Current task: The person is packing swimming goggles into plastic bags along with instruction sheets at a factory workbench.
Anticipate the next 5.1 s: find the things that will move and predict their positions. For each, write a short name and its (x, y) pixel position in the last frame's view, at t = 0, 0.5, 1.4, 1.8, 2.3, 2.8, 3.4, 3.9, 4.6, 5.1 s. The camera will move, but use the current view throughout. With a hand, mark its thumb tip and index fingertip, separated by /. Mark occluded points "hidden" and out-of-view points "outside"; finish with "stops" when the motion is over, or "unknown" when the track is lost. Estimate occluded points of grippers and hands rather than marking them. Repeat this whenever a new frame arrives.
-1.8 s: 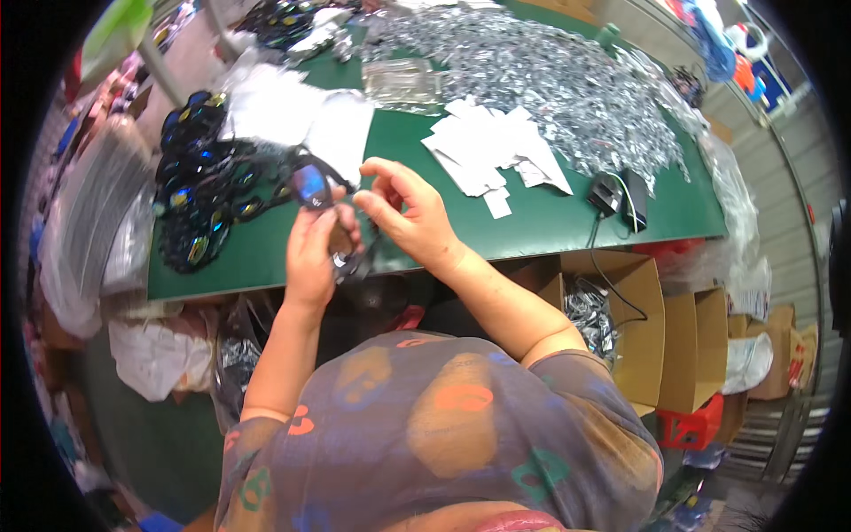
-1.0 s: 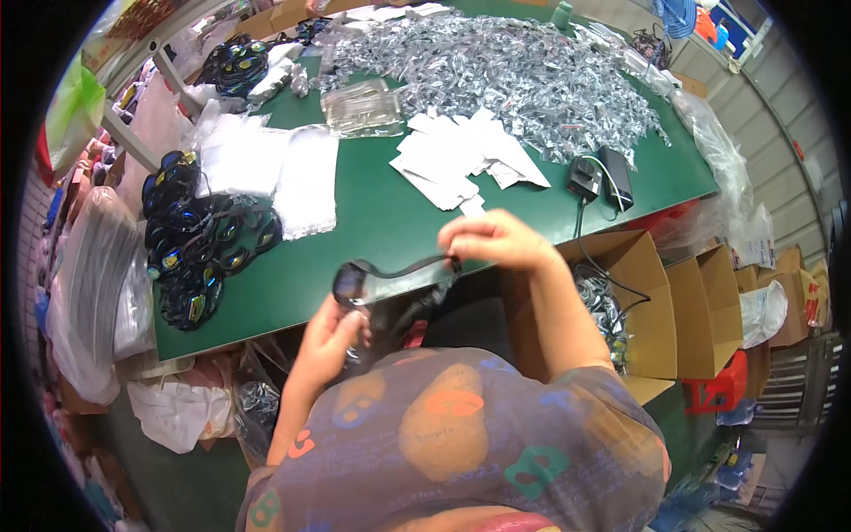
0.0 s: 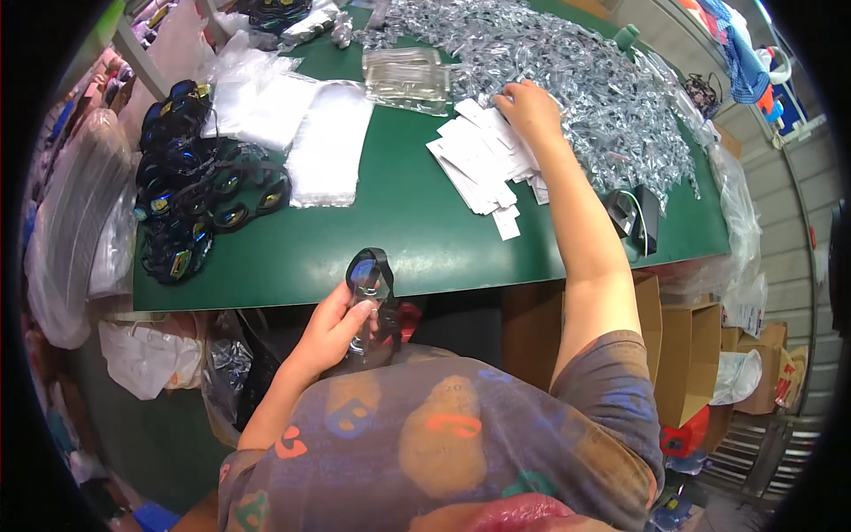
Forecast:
black swimming goggles: (367, 299) (370, 299) (371, 301) (369, 288) (353, 249) (355, 244) (274, 216) (351, 246) (359, 281) (297, 379)
small clear accessory packet: (512, 96) (507, 125) (378, 330) (373, 314) (364, 284) (372, 295) hidden hidden (372, 291) (305, 392)
folded white instruction sheet: hidden hidden (533, 152) (538, 143) (504, 146) (371, 247) (290, 219) (358, 255) (357, 292) (291, 384)
left hand: (367, 307)/(379, 289) (377, 304)/(384, 292) (382, 312)/(392, 288) (380, 301)/(388, 277) (364, 253)/(371, 226) (367, 254)/(378, 230) (289, 238)/(309, 194) (364, 260)/(377, 235) (368, 307)/(375, 292) (296, 404)/(305, 390)
right hand: (500, 98)/(504, 97) (522, 115)/(502, 111) (528, 164)/(524, 154) (537, 137)/(527, 129) (512, 141)/(498, 151) (369, 235)/(375, 231) (412, 258)/(401, 260) (336, 188)/(360, 178) (359, 224)/(393, 228) (331, 311)/(324, 321)

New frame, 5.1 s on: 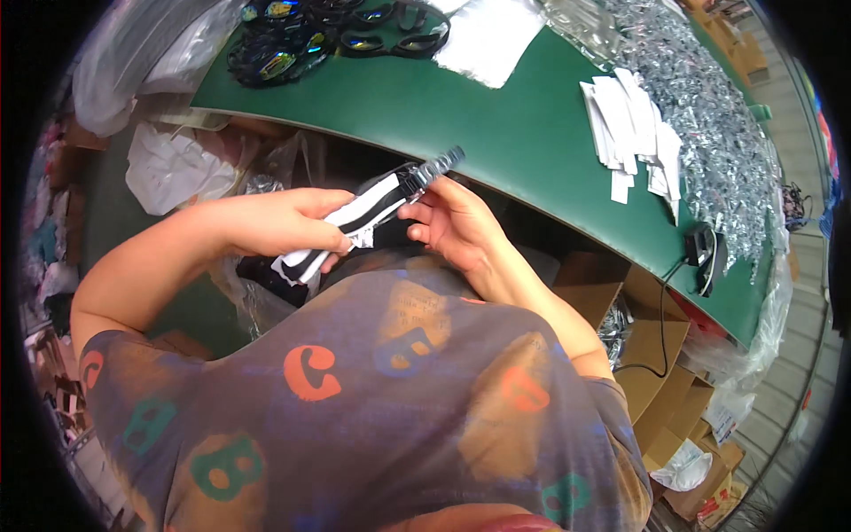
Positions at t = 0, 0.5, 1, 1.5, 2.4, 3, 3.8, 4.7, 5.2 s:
black swimming goggles: (356, 223) (335, 265) (352, 257) (374, 241) (493, 191) (595, 182) (599, 181) (602, 185) (598, 165)
small clear accessory packet: (362, 239) (344, 279) (359, 274) hidden hidden hidden hidden hidden hidden
folded white instruction sheet: (346, 226) (326, 263) (344, 260) (356, 248) hidden hidden hidden hidden hidden
clear zip plastic bag: hidden hidden hidden hidden hidden (497, 30) (498, 113) (531, 181) (563, 153)
clear zip plastic bag: hidden hidden hidden hidden hidden (518, 26) (557, 88) stops
left hand: (346, 249)/(360, 239) (326, 282)/(342, 283) (344, 278)/(356, 278) (385, 225)/(397, 244) (461, 127)/(475, 178) (482, 44)/(483, 37) (505, 112)/(507, 105) (542, 128)/(539, 123) (542, 170)/(546, 165)
right hand: (430, 171)/(414, 179) (412, 253)/(392, 219) (432, 208)/(414, 210) (427, 234)/(411, 214) (488, 216)/(503, 182) (569, 179)/(576, 171) (569, 179)/(576, 167) (562, 186)/(573, 171) (556, 173)/(565, 161)

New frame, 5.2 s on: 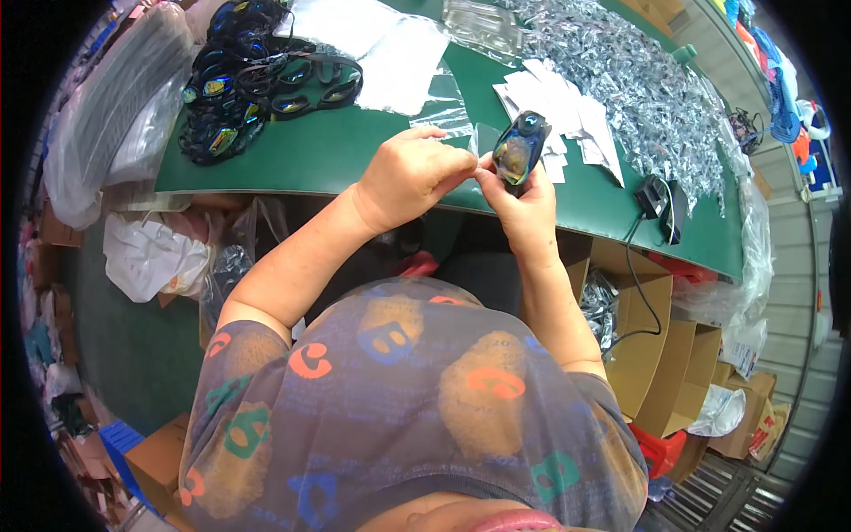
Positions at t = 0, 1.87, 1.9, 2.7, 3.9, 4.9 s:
black swimming goggles: (517, 153) (504, 206) (503, 205) (496, 199) (501, 173) (507, 166)
clear zip plastic bag: (481, 153) (510, 147) (515, 146) (448, 157) (502, 146) (505, 154)
left hand: (466, 174)/(468, 168) (500, 185)/(504, 178) (499, 185)/(503, 178) (500, 196)/(509, 156) (477, 197)/(488, 171) (503, 226)/(503, 207)
right hand: (481, 173)/(487, 160) (519, 186)/(492, 203) (525, 185)/(493, 203) (471, 224)/(467, 202) (501, 205)/(507, 191) (517, 184)/(524, 202)

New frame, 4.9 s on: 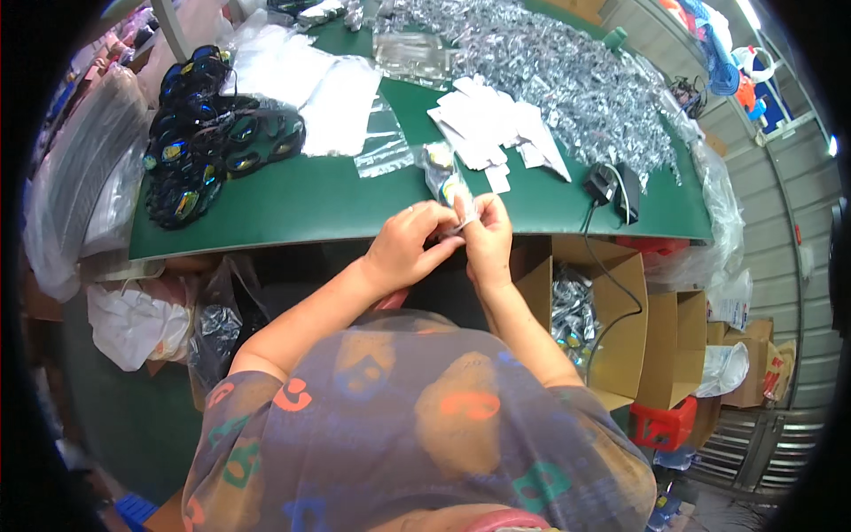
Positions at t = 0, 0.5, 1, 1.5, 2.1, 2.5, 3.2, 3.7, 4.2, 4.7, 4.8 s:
black swimming goggles: (448, 184) (458, 193) (433, 283) (428, 291) (430, 298) (428, 295) (425, 298) (422, 300) (445, 301) (452, 309) (455, 309)
clear zip plastic bag: (444, 173) (457, 189) (433, 282) (427, 289) (427, 296) (424, 294) (420, 297) (418, 299) (445, 299) (454, 301) (456, 301)
left hand: (455, 241)/(451, 223) (450, 229)/(437, 229) (418, 274)/(402, 268) (437, 258)/(437, 254) (435, 261)/(433, 255) (406, 248)/(404, 241) (446, 296)/(445, 286) (386, 293)/(387, 288) (430, 307)/(433, 297) (448, 299)/(449, 294) (449, 300)/(450, 293)
right hand: (461, 199)/(472, 214) (474, 233)/(479, 232) (430, 305)/(429, 263) (431, 305)/(434, 271) (422, 309)/(435, 277) (422, 309)/(434, 276) (412, 315)/(418, 283) (417, 316)/(424, 280) (422, 320)/(434, 271) (472, 293)/(470, 286) (472, 290)/(471, 285)

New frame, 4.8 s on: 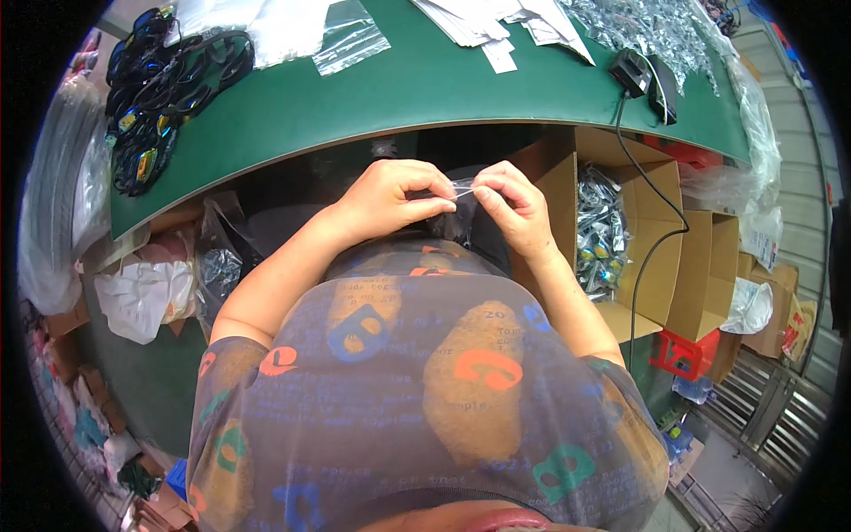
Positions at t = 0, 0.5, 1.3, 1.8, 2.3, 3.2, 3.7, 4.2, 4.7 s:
black swimming goggles: (455, 219) (452, 215) (450, 217) (447, 215) (449, 208) (446, 200) (410, 224) (396, 217) (386, 224)
clear zip plastic bag: (456, 210) (449, 206) (450, 208) (442, 208) (447, 203) (444, 197) (407, 222) (391, 204) (380, 211)
clear zip plastic bag: (348, 37) (348, 37) (348, 37) (530, 19) (630, 39) outside hidden hidden hidden
left hand: (447, 209)/(448, 201) (440, 210)/(447, 157) (446, 211)/(451, 146) (442, 141)/(444, 87) (624, 55)/(633, 17) outside (211, 66)/(199, 46) (401, 227)/(403, 180) (394, 223)/(388, 191)
right hand: (476, 195)/(474, 189) (480, 200)/(479, 196) (470, 198)/(472, 191) (464, 197)/(464, 194) (465, 198)/(464, 195) (464, 195)/(464, 192) (426, 212)/(427, 210) (416, 209)/(419, 204) (404, 213)/(400, 202)

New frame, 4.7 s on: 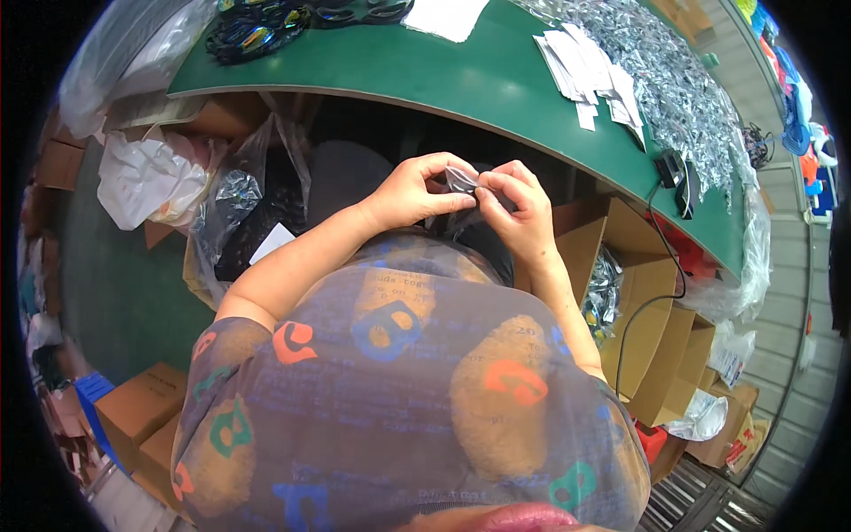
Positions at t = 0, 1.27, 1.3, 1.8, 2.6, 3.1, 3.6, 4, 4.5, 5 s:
black swimming goggles: (461, 199) (476, 178) (475, 175) hidden hidden hidden hidden hidden hidden hidden
clear zip plastic bag: (461, 186) (478, 176) (478, 173) (501, 180) hidden hidden hidden hidden hidden hidden
black swimming goggles: (359, 16) (359, 16) (359, 16) (359, 16) (362, 14) (341, 69) (362, 55) (358, 61) (324, 53) (422, 144)
left hand: (469, 201)/(475, 174) (495, 195)/(496, 177) (495, 193)/(496, 176) (492, 179)/(489, 173) (349, 22)/(360, 1) (330, 83)/(341, 72) (321, 50)/(333, 37) (335, 93)/(337, 80) (314, 68)/(350, 61) (402, 124)/(428, 130)
right hand: (482, 196)/(483, 185) (486, 174)/(499, 171) (486, 174)/(498, 169) (510, 187)/(514, 179) (598, 253)/(604, 233) (489, 172)/(482, 147) (391, 8)/(374, 3) (346, 42)/(373, 40) outside (454, 55)/(439, 29)

